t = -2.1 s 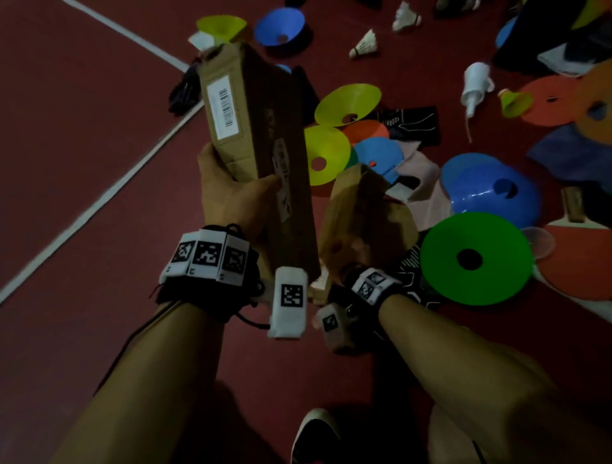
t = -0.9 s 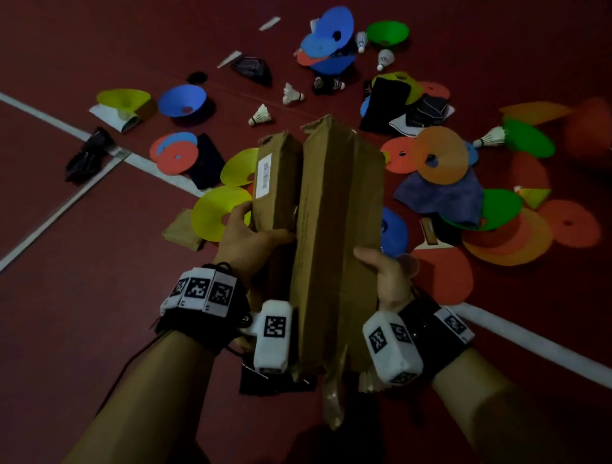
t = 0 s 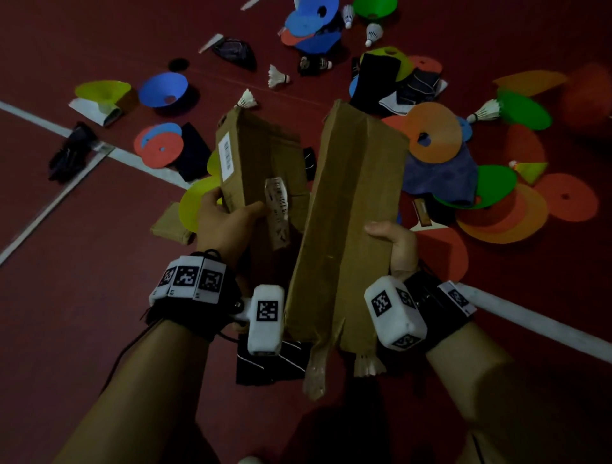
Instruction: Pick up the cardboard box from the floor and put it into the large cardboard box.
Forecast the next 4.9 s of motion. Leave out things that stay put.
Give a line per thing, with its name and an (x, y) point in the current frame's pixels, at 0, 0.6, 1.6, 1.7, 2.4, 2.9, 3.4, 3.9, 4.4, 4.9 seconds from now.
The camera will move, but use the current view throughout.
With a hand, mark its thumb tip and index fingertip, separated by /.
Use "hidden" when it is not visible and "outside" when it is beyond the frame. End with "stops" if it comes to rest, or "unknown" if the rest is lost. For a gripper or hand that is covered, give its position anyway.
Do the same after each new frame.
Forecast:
cardboard box with white barcode labels: (266, 191) (298, 84) hidden hidden hidden hidden hidden outside outside outside
long taped cardboard box: (350, 230) (482, 84) hidden hidden hidden hidden hidden outside outside outside
left hand: (262, 204)/(234, 185) (298, 71)/(269, 102) unknown
right hand: (358, 226)/(359, 225) (527, 74)/(519, 59) unknown

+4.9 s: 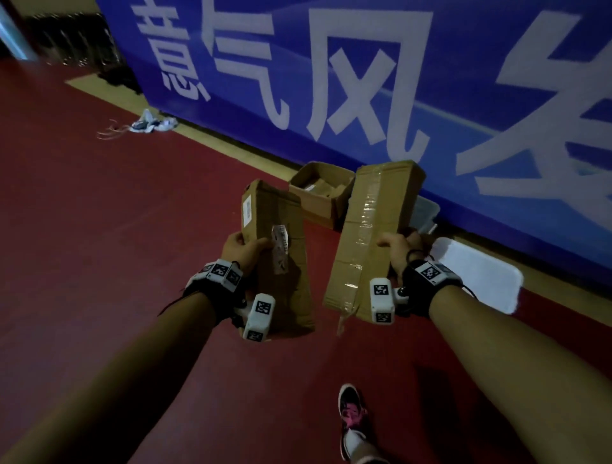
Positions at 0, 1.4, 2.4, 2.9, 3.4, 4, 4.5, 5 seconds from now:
cardboard box with white barcode labels: (278, 256) (297, 113) (307, 163) (311, 180) (311, 190) (316, 166) (316, 166) hidden
long taped cardboard box: (373, 239) (340, 118) (328, 166) (324, 183) (323, 191) (324, 188) (324, 188) hidden
left hand: (270, 240)/(260, 237) (297, 104)/(288, 104) unknown
right hand: (376, 236)/(385, 234) (337, 108)/(349, 117) unknown

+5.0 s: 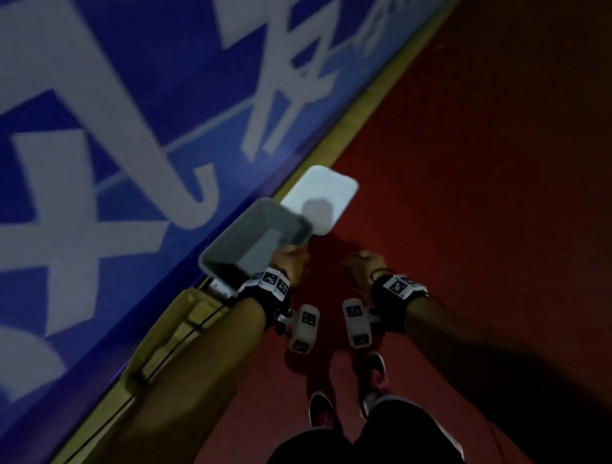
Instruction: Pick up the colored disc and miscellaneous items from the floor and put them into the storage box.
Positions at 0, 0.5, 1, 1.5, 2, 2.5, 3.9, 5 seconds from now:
left hand: (305, 258)/(309, 258) (589, 356)/(608, 366) outside outside outside outside outside outside
right hand: (347, 264)/(343, 265) outside outside outside outside outside outside outside

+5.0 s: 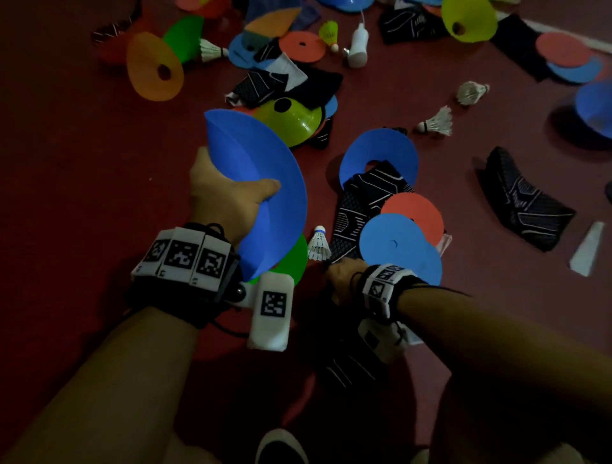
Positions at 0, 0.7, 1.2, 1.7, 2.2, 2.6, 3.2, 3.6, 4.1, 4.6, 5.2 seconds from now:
dark blue disc cone: (263, 187) (237, 191) (221, 183) (256, 188) (327, 206) (338, 165) hidden hidden hidden hidden hidden
green disc cone: (292, 260) (305, 283) (312, 297) (298, 298) (299, 398) (329, 346) outside hidden hidden hidden hidden
white shuttlecock: (318, 244) (318, 244) (318, 244) (296, 251) (326, 265) (362, 282) hidden hidden hidden hidden hidden
black patterned sleeve: (350, 365) (350, 365) (350, 365) (350, 365) (305, 359) (189, 343) hidden hidden hidden hidden hidden
left hand: (275, 179)/(237, 149) (248, 180)/(207, 150) (233, 166)/(189, 139) (266, 183)/(230, 154) (342, 207)/(315, 168) (364, 165)/(323, 118) unknown
right hand: (335, 295)/(330, 280) (247, 278)/(259, 271) (304, 252)/(320, 218) (288, 263)/(291, 258) (305, 328)/(315, 322) (370, 274)/(385, 291) unknown

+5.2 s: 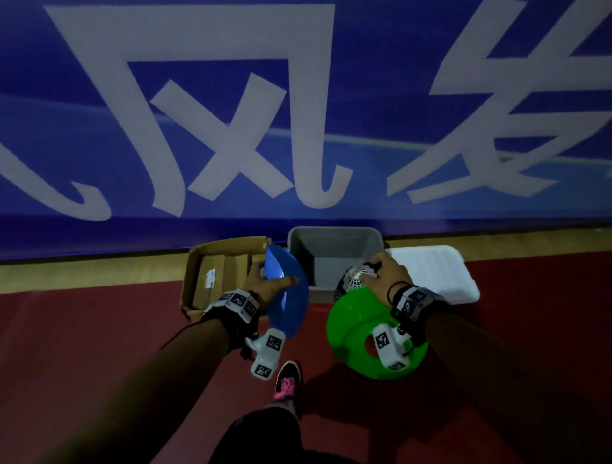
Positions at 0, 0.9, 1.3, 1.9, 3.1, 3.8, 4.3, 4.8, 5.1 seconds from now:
dark blue disc cone: (288, 289) (336, 199) (343, 199) hidden hidden hidden hidden hidden hidden
green disc cone: (369, 333) (348, 269) (345, 260) (345, 260) hidden hidden hidden hidden hidden
white shuttlecock: (359, 278) (345, 187) hidden hidden hidden hidden hidden hidden hidden
black patterned sleeve: (344, 285) (338, 229) (332, 259) (332, 259) hidden hidden hidden hidden hidden
left hand: (298, 277)/(269, 261) (340, 178)/(321, 184) (334, 173)/(332, 169) (461, 347)/(457, 349) unknown
right hand: (361, 275)/(370, 266) (355, 178)/(359, 180) (375, 174)/(372, 177) (465, 378)/(463, 380) unknown

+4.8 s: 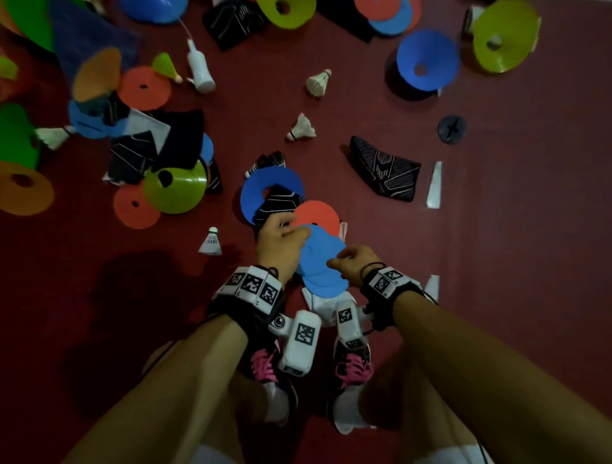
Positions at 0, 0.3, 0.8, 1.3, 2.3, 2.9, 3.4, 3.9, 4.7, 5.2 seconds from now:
pair of light blue flat discs: (319, 254) (315, 261) (310, 248) (316, 209) (297, 194) (287, 185) (296, 159) (186, 228) hidden hidden
blue flat disc with hole: hidden hidden hidden (319, 273) (299, 255) (297, 253) (334, 215) (268, 243) hidden hidden
red flat disc: (317, 216) (317, 216) (317, 216) (317, 216) (317, 216) (304, 227) (329, 239) hidden hidden hidden
left hand: (306, 228)/(297, 216) (323, 205)/(318, 196) (325, 195)/(320, 187) (319, 203)/(306, 173) (293, 179)/(291, 168) (280, 170)/(278, 159) (277, 135)/(267, 127) (131, 194)/(131, 207) unknown
right hand: (325, 261)/(337, 260) (310, 250)/(329, 233) (322, 250)/(334, 239) (328, 206)/(334, 203) (303, 257)/(308, 248) (315, 252)/(315, 248) (348, 194)/(350, 194) (305, 182)/(319, 215) unknown

